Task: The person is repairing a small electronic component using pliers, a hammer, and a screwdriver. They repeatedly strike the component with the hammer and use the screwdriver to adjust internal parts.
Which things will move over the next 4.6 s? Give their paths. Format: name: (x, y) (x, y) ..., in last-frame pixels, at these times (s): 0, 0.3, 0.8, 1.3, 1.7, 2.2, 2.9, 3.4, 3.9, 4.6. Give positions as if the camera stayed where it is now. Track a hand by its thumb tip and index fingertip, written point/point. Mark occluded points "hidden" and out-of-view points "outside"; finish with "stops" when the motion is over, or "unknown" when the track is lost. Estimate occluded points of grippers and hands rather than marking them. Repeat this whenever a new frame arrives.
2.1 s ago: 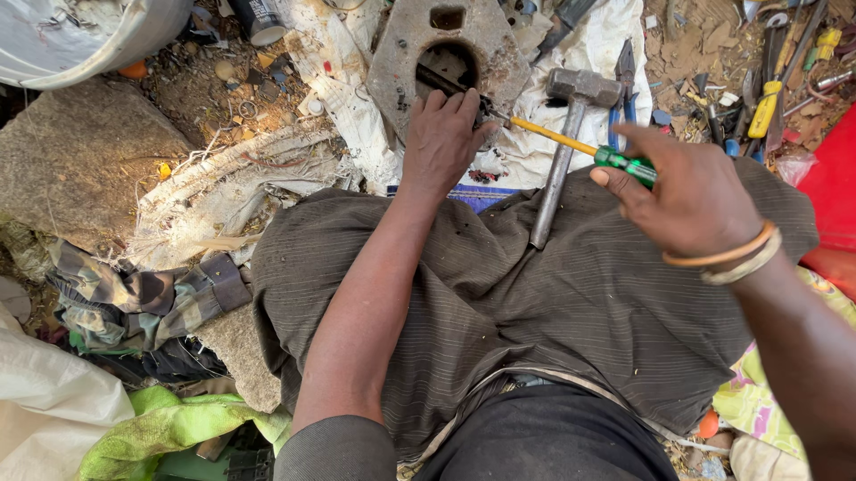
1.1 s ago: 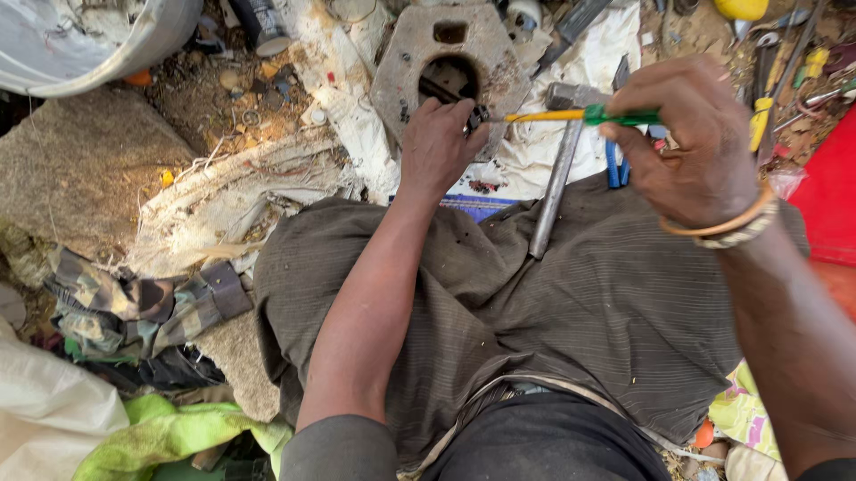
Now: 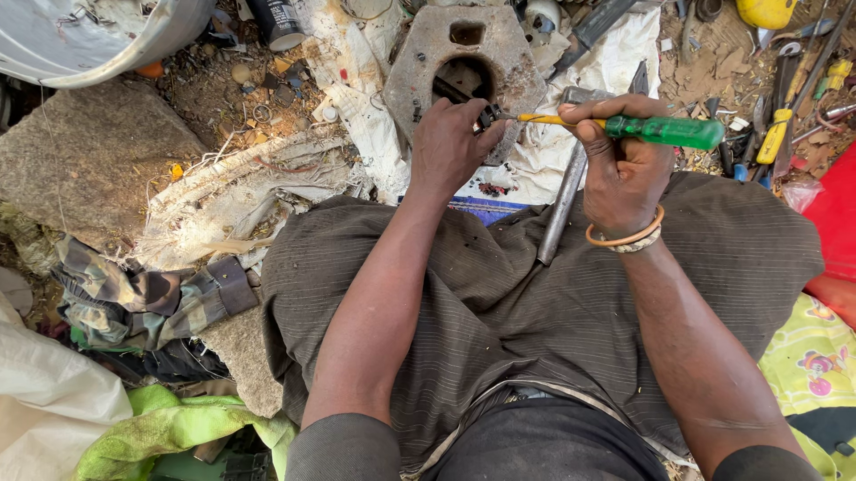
green-handled screwdriver with yellow shaft: (602, 124) (594, 127) (584, 120) (560, 118) (570, 119) (548, 123) (603, 126) (535, 152) (556, 137) (595, 170)
small black electronic component: (483, 116) (485, 116) (483, 114) (489, 119) (484, 120) (481, 116) (486, 113) (514, 113) (526, 93) (594, 85)
left hand: (507, 128)/(482, 110) (503, 130)/(482, 104) (501, 129)/(481, 113) (501, 130)/(483, 108) (499, 129)/(479, 105) (499, 125)/(479, 106) (506, 127)/(488, 99) (443, 71)/(500, 68) (467, 79)/(502, 71) (434, 92)/(438, 65)
right hand: (581, 124)/(603, 110) (569, 129)/(592, 112) (607, 113)/(622, 113) (667, 75)/(631, 117) (601, 127)/(643, 103) (582, 140)/(585, 136) (618, 119)/(647, 102) (494, 145)/(510, 128) (508, 134)/(528, 121) (571, 109)/(578, 118)

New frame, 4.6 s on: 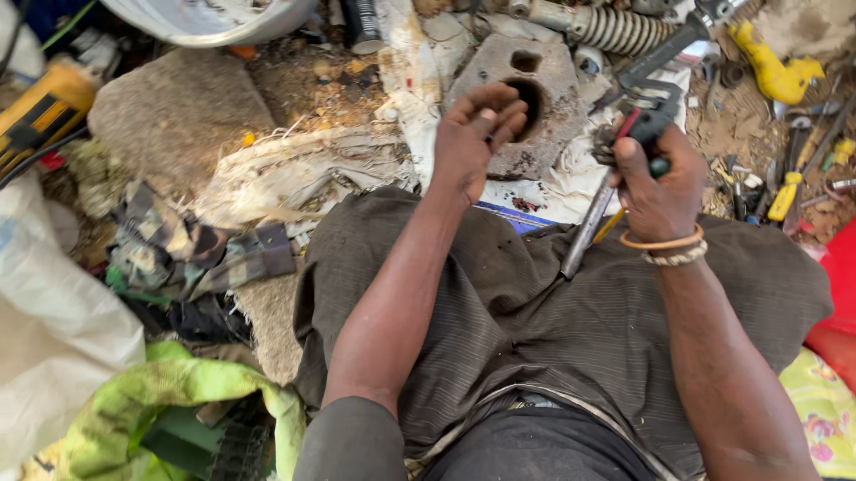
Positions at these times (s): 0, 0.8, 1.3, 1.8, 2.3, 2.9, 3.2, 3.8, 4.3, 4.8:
green-handled screwdriver with yellow shaft: (635, 196) (617, 225) (615, 230) (623, 213) (585, 202) (627, 157) (720, 156) (660, 156) (610, 147) (646, 138)
small black electronic component: (646, 120) (641, 152) (641, 143) (591, 166) (546, 161) (526, 137) (545, 153) (552, 151) stops
left hand: (494, 108)/(502, 85) (219, 347)/(221, 335) (25, 315)/(10, 307) (560, 174)/(555, 148) (519, 156)/(528, 140) (543, 155)/(534, 121) (571, 155)/(565, 121) (570, 162)/(559, 123) (565, 165)/(553, 135) (568, 162)/(555, 135)
right hand: (623, 138)/(625, 149) (614, 172)/(615, 164) (607, 171)/(620, 166) (580, 195)/(594, 173) (551, 187)/(562, 157) (612, 164)/(616, 162) (648, 157)/(655, 148) (604, 156)/(613, 145) (579, 154)/(592, 128) (597, 152)/(609, 138)

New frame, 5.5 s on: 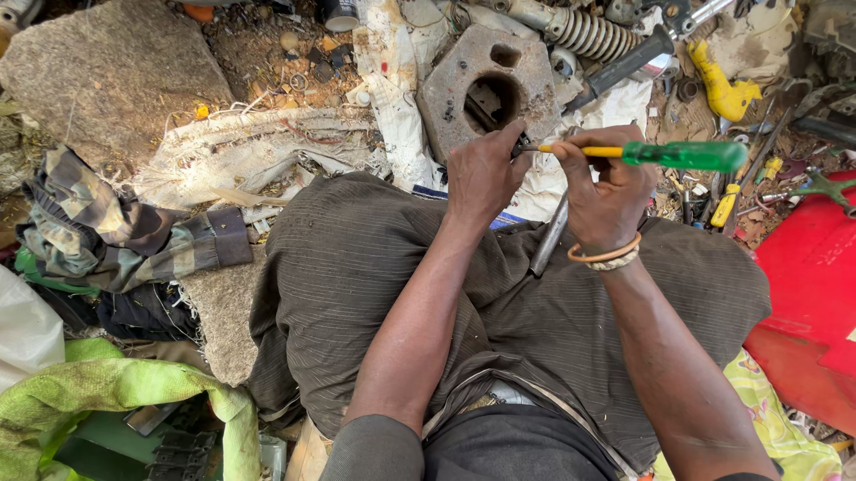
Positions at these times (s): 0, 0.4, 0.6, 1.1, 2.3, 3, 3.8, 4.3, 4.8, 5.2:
green-handled screwdriver with yellow shaft: (615, 152) (605, 119) (604, 128) (600, 122) (617, 126) (610, 123) (606, 124) (607, 128) (590, 133) (583, 127)
right hand: (554, 146)/(573, 138) (555, 135)/(575, 102) (546, 138)/(568, 118) (556, 146)/(564, 115) (575, 138)/(588, 119) (562, 138)/(577, 117) (557, 131)/(571, 120) (560, 135)/(574, 125) (546, 140)/(559, 132) (549, 136)/(559, 122)

